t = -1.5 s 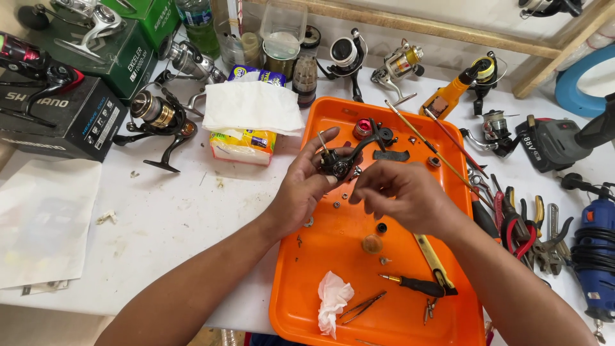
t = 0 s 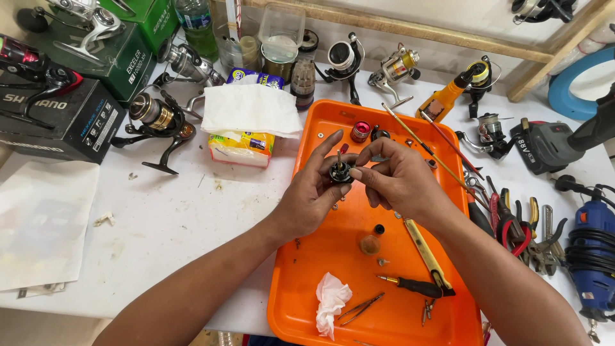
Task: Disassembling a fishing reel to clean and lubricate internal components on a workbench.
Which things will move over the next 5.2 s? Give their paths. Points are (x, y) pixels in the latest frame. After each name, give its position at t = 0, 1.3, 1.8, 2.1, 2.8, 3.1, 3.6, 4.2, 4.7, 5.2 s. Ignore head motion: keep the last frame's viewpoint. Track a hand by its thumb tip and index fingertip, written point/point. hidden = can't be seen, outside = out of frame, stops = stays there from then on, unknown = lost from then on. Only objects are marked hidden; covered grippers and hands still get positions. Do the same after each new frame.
black fishing reel body: (340, 173) (354, 195) (355, 194) (354, 192) (349, 177) (351, 178) (351, 180) (352, 183) stops
black and gold screwdriver: (411, 284) (411, 284) (411, 284) (411, 284) (411, 284) (411, 284) (408, 196) stops
left hand: (346, 187)/(339, 133) (360, 203)/(368, 183) (364, 208)/(364, 185) (362, 207)/(362, 180) (356, 192)/(358, 171) (358, 195)/(359, 173) (364, 196)/(364, 170) (366, 198)/(366, 171) stops
right hand: (355, 173)/(356, 165) (369, 195)/(371, 188) (372, 195)/(372, 186) (370, 195)/(371, 184) (408, 274)/(410, 253) (416, 293)/(423, 282) (400, 207)/(403, 183) (401, 205)/(402, 186) (401, 202)/(401, 184) (391, 216)/(402, 183)

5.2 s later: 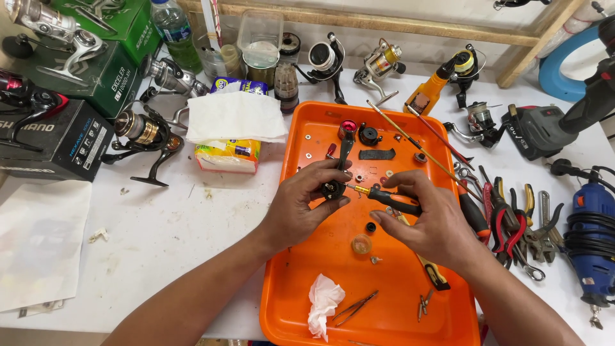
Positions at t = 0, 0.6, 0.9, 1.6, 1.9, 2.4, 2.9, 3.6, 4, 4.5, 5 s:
black fishing reel body: (332, 187) (338, 191) (339, 193) (342, 197) (345, 200) stops
black and gold screwdriver: (386, 198) (390, 201) (395, 200) (395, 207) (396, 206) (397, 204) (395, 209) stops
left hand: (348, 199)/(349, 175) (348, 198)/(353, 177) (349, 200)/(355, 181) (349, 201)/(360, 179) (351, 205)/(362, 182) (350, 201)/(362, 180) (348, 203)/(361, 182) (348, 204)/(363, 183) (349, 206)/(365, 185) stops
right hand: (373, 215)/(383, 181) (380, 209)/(389, 190) (388, 197)/(381, 194) (376, 215)/(385, 199) (385, 200)/(378, 206) (375, 209)/(380, 198) (373, 217)/(382, 199) (368, 221)/(381, 196) (375, 211)/(376, 203) (371, 216)/(384, 203) (365, 226)/(380, 196)

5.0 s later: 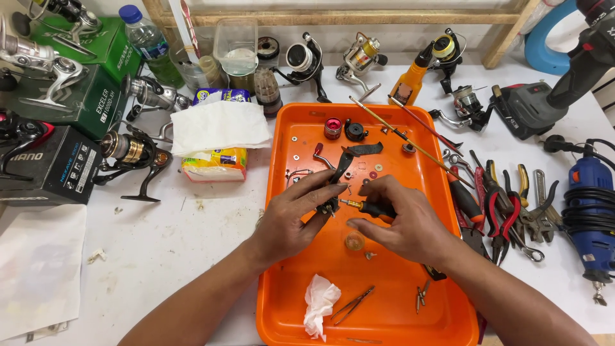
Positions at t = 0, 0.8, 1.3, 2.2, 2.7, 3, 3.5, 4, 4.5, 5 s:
black fishing reel body: (328, 203) (325, 201) (293, 163) (290, 163) (295, 169) (298, 173) (308, 177) stops
black and gold screwdriver: (374, 209) (372, 214) (330, 247) (294, 255) (302, 256) (348, 212) (338, 210) (332, 216) (333, 215) (362, 190)
left hand: (332, 206)/(344, 185) (333, 206)/(342, 181) (302, 171)/(299, 148) (296, 169)/(296, 145) (296, 177)/(303, 149) (290, 174)/(306, 150) (311, 184)/(317, 161) stops
right hand: (351, 223)/(363, 192) (366, 199)/(371, 227) (326, 249)/(314, 237) (296, 256)/(283, 246) (303, 261)/(290, 246) (335, 225)/(325, 215) (323, 197)/(321, 191) (330, 202)/(323, 195) (322, 198)/(319, 196) (359, 200)/(357, 179)

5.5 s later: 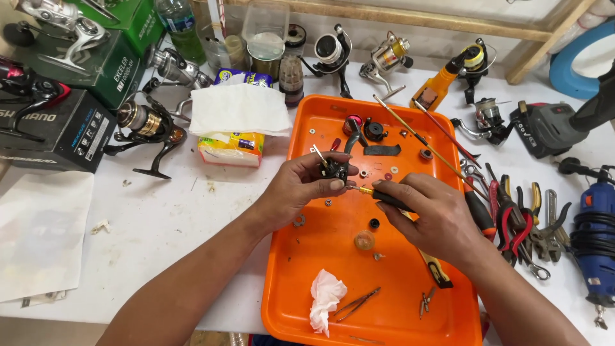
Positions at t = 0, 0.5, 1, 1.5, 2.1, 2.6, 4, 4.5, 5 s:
left hand: (340, 184)/(346, 157) (343, 187)/(348, 160) (343, 189)/(349, 160) (343, 187)/(348, 159) (347, 190)/(352, 162) (348, 194)/(354, 164) (336, 187)/(345, 151) (334, 184)/(343, 163) (337, 189)/(344, 167)
right hand: (383, 201)/(376, 184) (378, 200)/(371, 189) (379, 201)/(371, 189) (376, 200)/(368, 192) (373, 212)/(380, 191) (365, 220)/(374, 190) (384, 204)/(381, 195) (383, 204)/(379, 196) (382, 206)/(379, 200)

